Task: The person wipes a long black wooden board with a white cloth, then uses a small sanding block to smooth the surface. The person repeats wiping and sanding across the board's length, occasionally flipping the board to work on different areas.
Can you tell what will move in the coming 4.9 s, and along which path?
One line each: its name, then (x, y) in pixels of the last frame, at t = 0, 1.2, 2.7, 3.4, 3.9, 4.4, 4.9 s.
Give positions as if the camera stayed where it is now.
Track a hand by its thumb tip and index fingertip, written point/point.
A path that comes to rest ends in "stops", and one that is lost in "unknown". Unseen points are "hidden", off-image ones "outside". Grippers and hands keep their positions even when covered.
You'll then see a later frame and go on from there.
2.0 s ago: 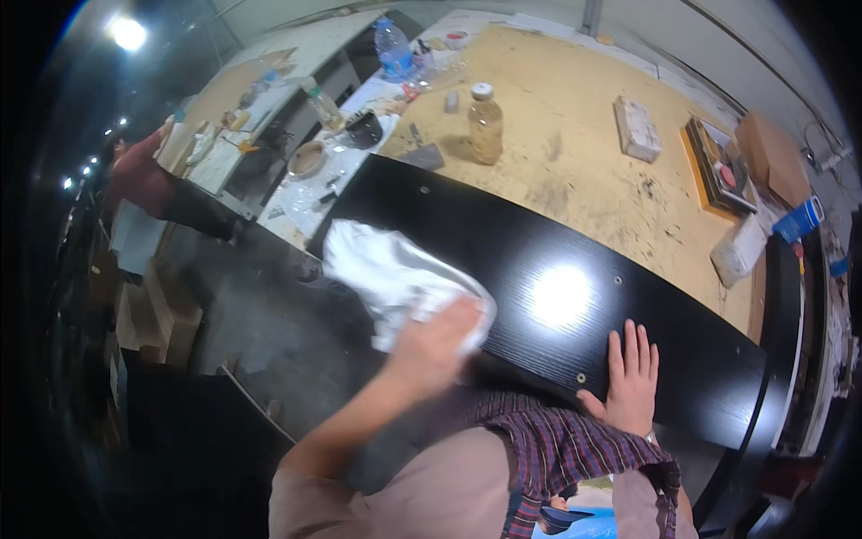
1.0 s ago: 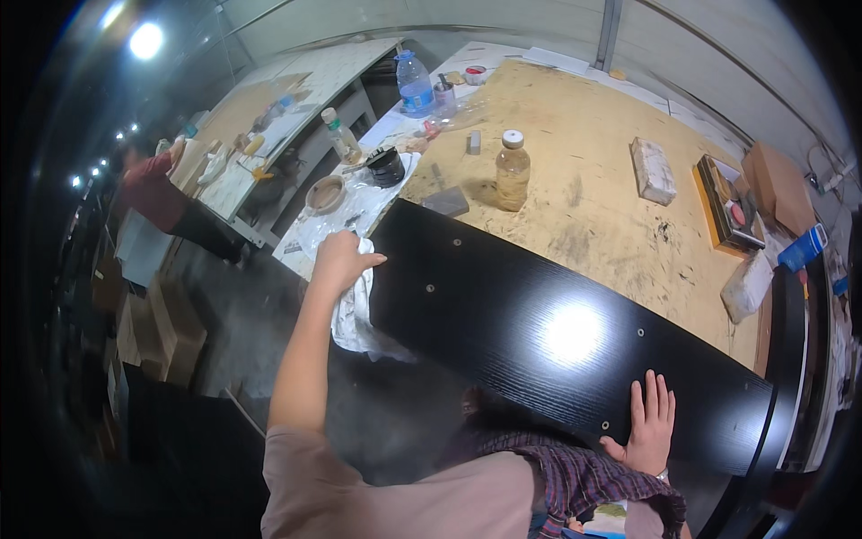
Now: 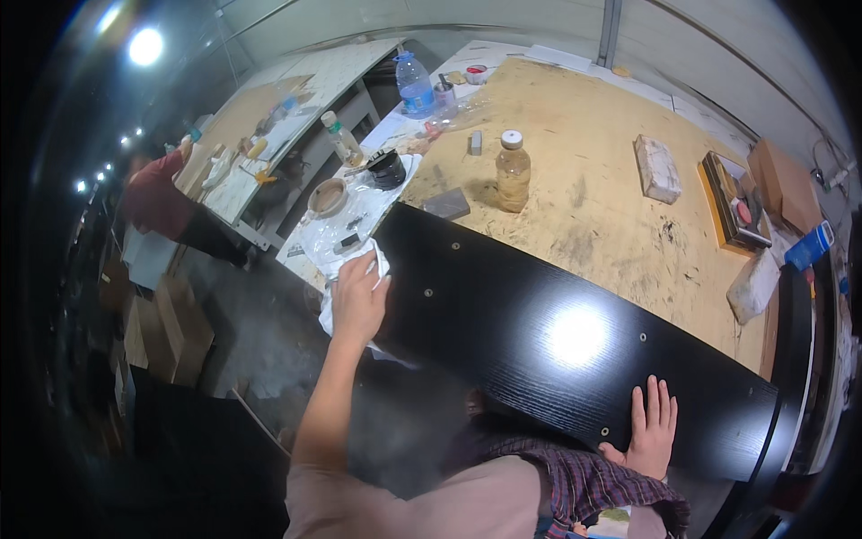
white cloth: (347, 290) (406, 285) (570, 328) (446, 258) (423, 260) (564, 335) (617, 375)
left hand: (385, 272)/(381, 260) (489, 277)/(505, 266) (628, 372)/(653, 331) (508, 285)/(522, 251) (430, 240)/(448, 224) (620, 370)/(648, 364) (596, 455)/(629, 460)
right hand: (594, 443)/(639, 389) (590, 443)/(634, 390) (608, 447)/(619, 423) (611, 454)/(622, 437) (591, 449)/(606, 425) (571, 446)/(595, 414) (705, 431)/(731, 424)

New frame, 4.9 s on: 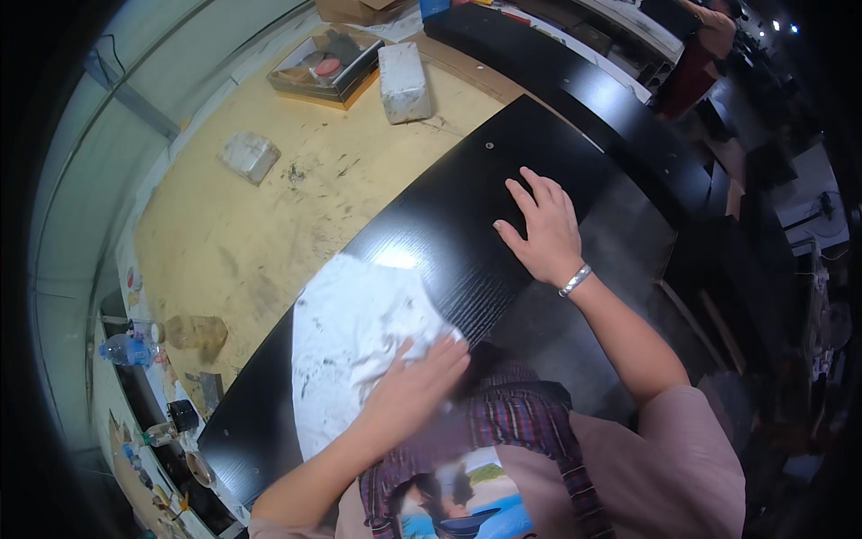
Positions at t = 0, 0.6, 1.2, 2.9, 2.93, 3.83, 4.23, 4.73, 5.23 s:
white cloth: (357, 344) (311, 376) (311, 375) (373, 372) (376, 369) (288, 483) (260, 452) (324, 342) (319, 336)
left hand: (445, 384)/(469, 351) (341, 367)/(349, 343) (346, 363)/(354, 343) (458, 385)/(461, 349) (469, 371)/(472, 335) (243, 506)/(235, 488) (218, 457)/(212, 436) (397, 280)/(384, 247) (390, 273)/(390, 246)
right hand: (500, 224)/(514, 182) (489, 283)/(496, 268) (499, 313)/(497, 304) (485, 235)/(488, 212) (484, 236)/(487, 213) (409, 207)/(408, 199) (405, 247)/(399, 235) (462, 273)/(446, 246) (457, 281)/(443, 253)

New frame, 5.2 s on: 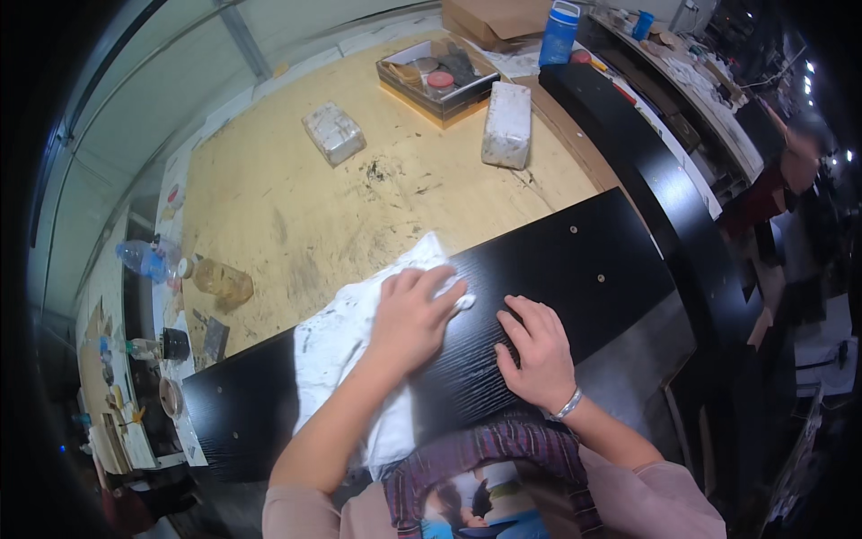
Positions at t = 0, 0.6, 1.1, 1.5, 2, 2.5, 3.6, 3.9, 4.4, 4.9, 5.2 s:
white cloth: (357, 344) (297, 376) (297, 384) (297, 384) (298, 384) (299, 385) (247, 410) (245, 407) (262, 402) (264, 402) (253, 409)
white-capped bottle of yellowish liquid: (218, 279) (218, 279) (218, 279) (218, 279) (218, 279) (218, 279) (225, 275) (209, 287) (238, 269) (234, 269) (219, 297)
left hand: (446, 313)/(458, 289) (364, 336)/(366, 324) (367, 336)/(368, 323) unknown
right hand: (504, 345)/(503, 316) (453, 287)/(462, 281) (468, 285)/(469, 278) (470, 283)/(470, 273) (467, 284)/(471, 272) (471, 275)/(472, 268) (209, 276)/(215, 257) (211, 293)/(209, 279) (247, 329)/(247, 319) (234, 316)/(232, 302) (202, 296)/(217, 278)

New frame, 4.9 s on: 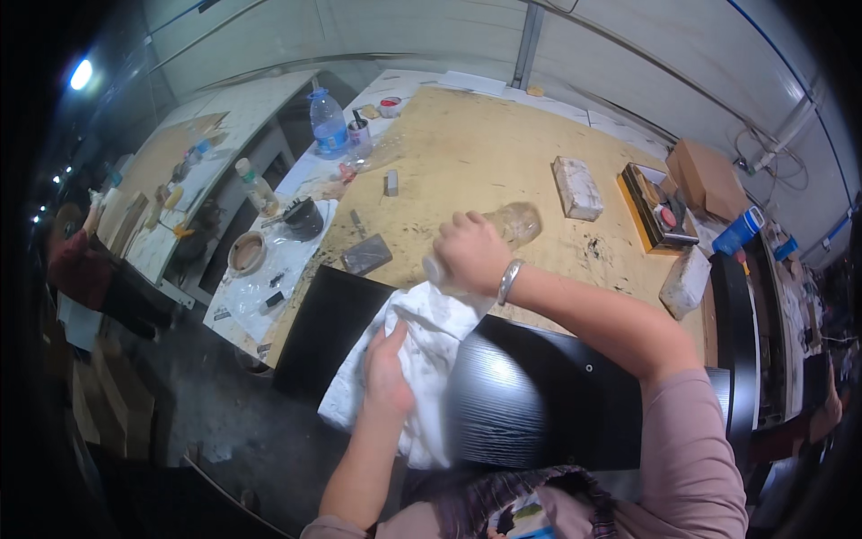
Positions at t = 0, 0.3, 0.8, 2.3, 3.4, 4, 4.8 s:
white cloth: (418, 361) (404, 360) (457, 351) (629, 399) (624, 406) (667, 401) (302, 429)
long black wooden board: (505, 391) (505, 391) (505, 391) (505, 391) (505, 391) (505, 391) (519, 374)
white-capped bottle of yellowish liquid: (493, 236) (421, 234) stops
left hand: (402, 319)/(413, 304) (371, 342)/(385, 324) (481, 364)/(495, 341) (696, 383)/(710, 365) (687, 374)/(698, 361) (682, 464)/(706, 453) (277, 427)/(276, 394)
right hand: (444, 266)/(451, 254) (401, 218)/(423, 215) (562, 239)/(576, 219) (728, 381)/(705, 406) (732, 384)/(704, 396) (725, 382)/(706, 396) (714, 384)/(722, 374)

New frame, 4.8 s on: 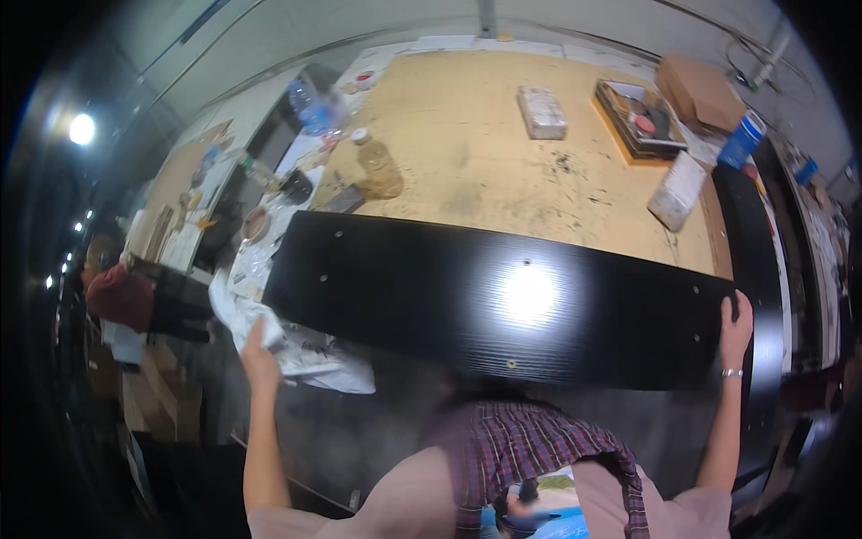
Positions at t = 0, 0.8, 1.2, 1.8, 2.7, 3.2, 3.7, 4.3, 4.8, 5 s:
white cloth: (290, 344) (276, 336) (285, 275) (277, 266) (500, 260) (658, 240) (580, 313) (206, 354) (326, 282) (435, 253)
long black wooden board: (519, 303) (493, 296) (503, 298) (502, 308) (510, 94) (675, 117) (579, 157) (463, 261) (488, 285) (484, 283)
left hand: (269, 342)/(268, 314) (277, 269)/(275, 257) (300, 293)/(302, 270) (264, 261)/(269, 253) (474, 316)/(476, 269) (651, 260)/(654, 256) (514, 287)/(543, 266) (212, 364)/(206, 352) (348, 323)/(335, 296) (446, 304)/(438, 261)
right hand: (723, 302)/(734, 292) (567, 379)/(549, 331) (579, 377)/(559, 335) (569, 377)/(550, 345) (714, 114)/(717, 86) (787, 153)/(794, 106) (749, 197)/(764, 179) (606, 240)/(607, 216) (558, 250)/(560, 225) (550, 260)/(559, 234)

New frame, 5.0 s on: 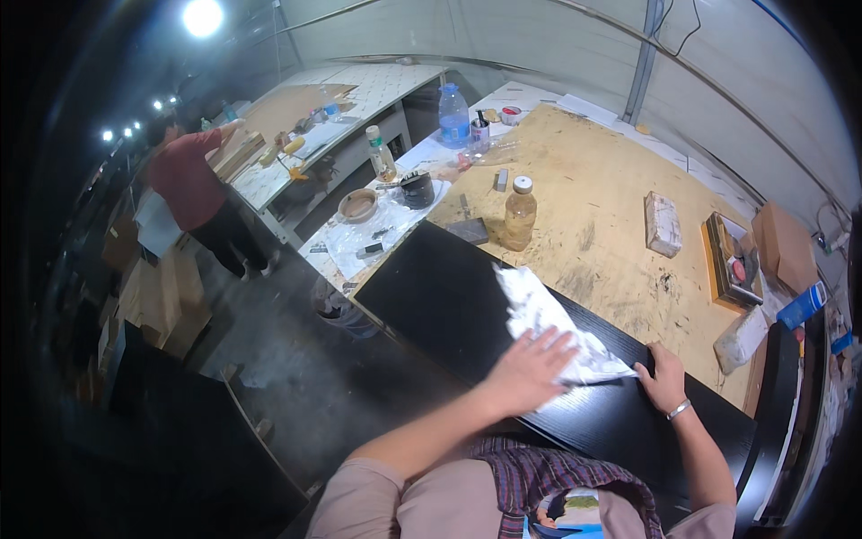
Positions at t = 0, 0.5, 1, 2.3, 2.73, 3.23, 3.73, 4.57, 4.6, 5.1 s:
white cloth: (555, 330) (401, 308) (493, 334) (532, 336) (523, 337) stops
long black wooden board: (559, 361) (563, 380) (529, 354) stops
small thin gray sanding piece: hidden hidden hidden hidden (417, 279) (405, 262) (403, 258) (411, 290) (422, 297) hidden
left hand: (545, 379)/(555, 339) (405, 322)/(398, 298) (462, 337)/(475, 310) (397, 288)/(397, 287) (407, 282)/(409, 278) (405, 278)/(408, 273) (404, 275)/(407, 273) (405, 296)/(410, 292) (404, 289)/(408, 285) (370, 274)/(371, 272)
right hand: (634, 369)/(648, 349) (627, 357)/(639, 336) (530, 338)/(530, 315) (546, 360)/(562, 351) (540, 362)/(558, 349) stops

